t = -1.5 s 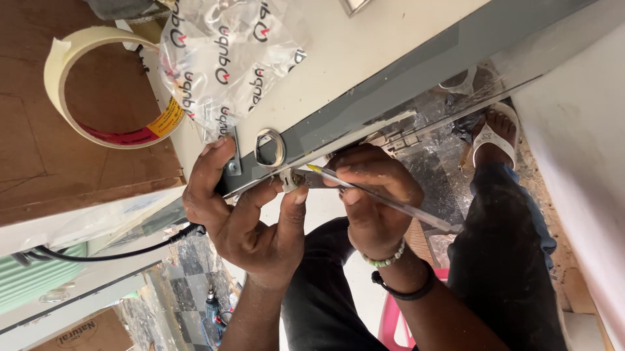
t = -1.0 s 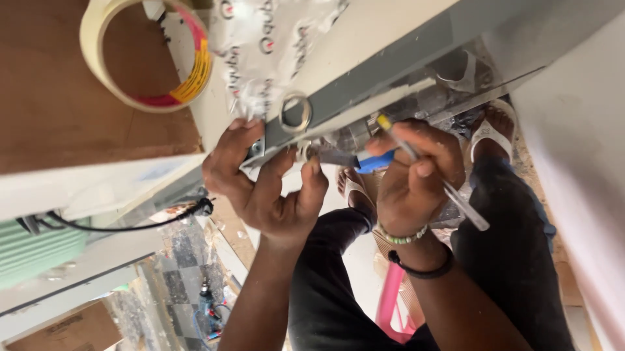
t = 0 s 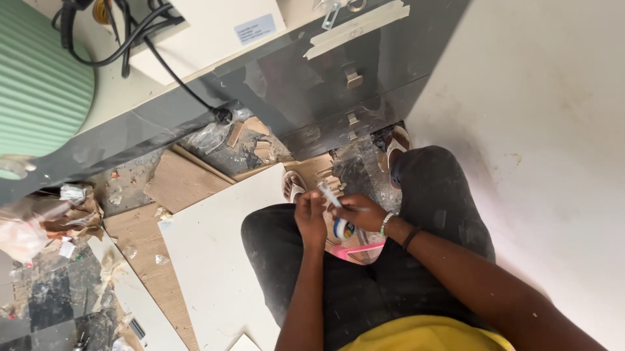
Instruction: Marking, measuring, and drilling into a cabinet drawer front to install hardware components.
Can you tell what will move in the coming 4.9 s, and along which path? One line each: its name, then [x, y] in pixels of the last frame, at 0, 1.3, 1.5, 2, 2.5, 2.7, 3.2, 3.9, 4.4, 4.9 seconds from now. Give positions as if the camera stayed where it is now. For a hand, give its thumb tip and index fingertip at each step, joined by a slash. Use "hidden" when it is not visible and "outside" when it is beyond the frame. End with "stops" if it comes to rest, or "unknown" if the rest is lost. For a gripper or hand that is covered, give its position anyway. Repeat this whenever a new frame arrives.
clear pen with yellow tip: [330, 197] hidden hidden hidden hidden [414, 283] hidden hidden [411, 55] [416, 46]
blue tape measure: [341, 227] [343, 196] [339, 193] [337, 190] [339, 189] [336, 188] [343, 188] [350, 98] [376, 97] [373, 98]
left hand: [316, 195]/[319, 196] [343, 181]/[348, 192] [342, 178]/[347, 188] [339, 174]/[346, 186] [341, 174]/[347, 184] [340, 173]/[346, 181] [348, 183]/[346, 174] [349, 99]/[345, 97] [371, 91]/[366, 92] [364, 91]/[359, 91]

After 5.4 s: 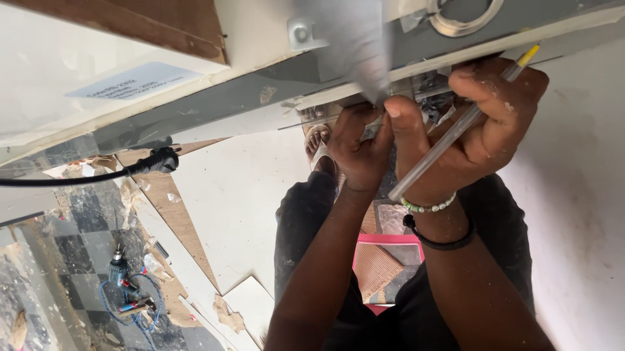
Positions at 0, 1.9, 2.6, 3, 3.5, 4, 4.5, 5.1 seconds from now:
clear pen with yellow tip: [463, 124] [460, 143] [487, 181] [482, 178] [477, 180] [487, 182] [513, 190] [357, 277]
blue tape measure: [381, 119] hidden [465, 162] hidden hidden hidden [469, 182] [330, 325]
left hand: [390, 111]/[376, 111] [442, 96]/[373, 127] [455, 88]/[388, 126] [459, 100]/[409, 114] [456, 102]/[412, 112] [462, 109]/[421, 116] [448, 96]/[399, 115] outside
right hand: [387, 114]/[459, 82] [412, 100]/[473, 94] [474, 161]/[484, 125] [458, 157]/[483, 129] [452, 154]/[477, 128] [468, 154]/[490, 128] [508, 175]/[516, 129] [327, 272]/[341, 241]

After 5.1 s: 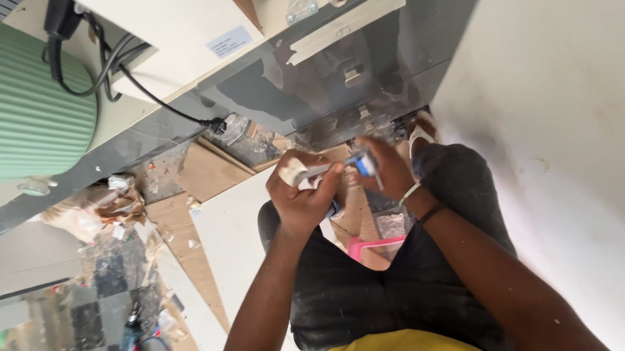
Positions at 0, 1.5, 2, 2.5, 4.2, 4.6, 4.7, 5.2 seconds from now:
blue tape measure: [363, 164] [353, 226] hidden hidden [383, 198] [382, 199] [380, 196] [382, 202]
left hand: [339, 164]/[326, 165] [349, 209]/[355, 208] [381, 177]/[386, 197] [354, 207]/[357, 211] unknown
right hand: [352, 174]/[360, 139] [373, 183]/[371, 181] unknown

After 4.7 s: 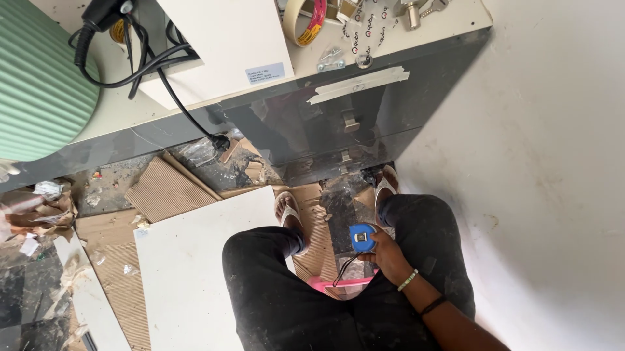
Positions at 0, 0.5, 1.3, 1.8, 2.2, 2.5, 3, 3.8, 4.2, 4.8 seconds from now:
blue tape measure: [361, 238] [360, 246] [359, 276] [360, 275] [364, 275] [365, 278] [365, 278] [367, 263] stops
right hand: [373, 234]/[362, 227] [371, 242]/[360, 236] [355, 260]/[352, 262] [353, 259]/[353, 262] [357, 254]/[359, 261] [352, 255]/[356, 257] [354, 253]/[354, 254] [369, 242]/[362, 248] [368, 242]/[361, 249] [363, 250]/[360, 250]

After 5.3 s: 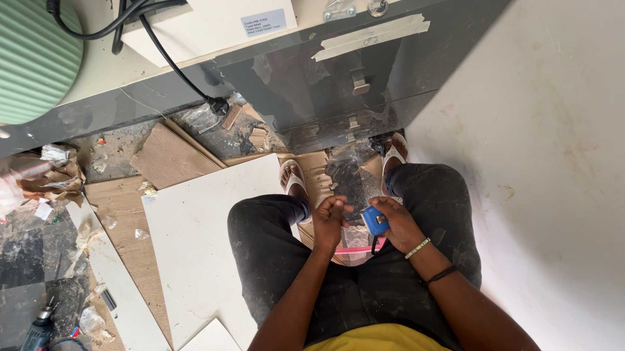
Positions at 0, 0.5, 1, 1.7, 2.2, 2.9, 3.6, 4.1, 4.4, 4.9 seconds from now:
blue tape measure: [375, 219] [374, 220] [374, 219] [480, 78] outside hidden hidden hidden hidden hidden
left hand: [340, 200]/[346, 199] [330, 198]/[342, 212] [354, 207]/[348, 213] [343, 194]/[349, 211] [344, 201]/[347, 217] [366, 200]/[374, 195] [355, 206]/[355, 190] [262, 187]/[272, 184] [199, 234]/[212, 237] outside
right hand: [376, 201]/[372, 203] [376, 203]/[372, 203] [377, 203]/[373, 204] [473, 79]/[503, 63] outside [375, 192]/[369, 186] [370, 195]/[372, 197] [297, 202]/[299, 210] [249, 186]/[257, 191] [142, 212]/[150, 208]

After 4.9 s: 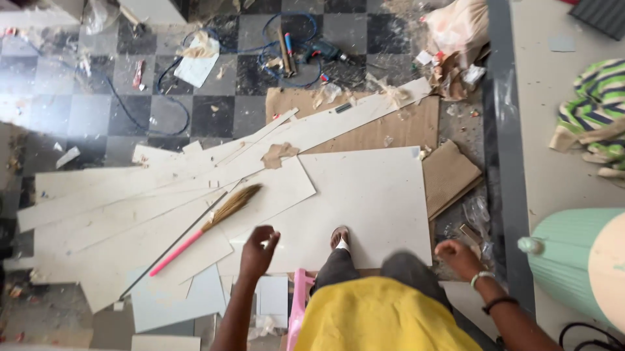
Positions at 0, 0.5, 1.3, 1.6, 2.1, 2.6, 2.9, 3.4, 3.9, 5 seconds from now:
dark teal corded drill: [324, 50] [324, 50] [324, 50] [324, 50] [333, 1] [318, 46] [317, 60] [316, 64] [317, 77] hidden
wooden hammer and blue-handled chisel: [287, 52] [287, 52] [287, 52] outside [274, 1] [303, 22] [304, 33] [298, 26] [301, 39] hidden
dark metal drill bit: hidden hidden hidden hidden outside outside outside outside outside [395, 99]
left hand: [282, 237]/[273, 231] [315, 193]/[312, 190] [306, 40]/[301, 45] outside [287, 2]/[278, 4] [314, 22]/[314, 23] [312, 31]/[313, 33] [303, 22]/[313, 30] [308, 36]/[314, 43] unknown
right hand: [437, 252]/[437, 254] [422, 194]/[424, 197] [394, 35]/[395, 38] outside outside/[343, 5] [314, 20]/[321, 20] [337, 40]/[333, 44] outside outside [391, 106]/[391, 109]

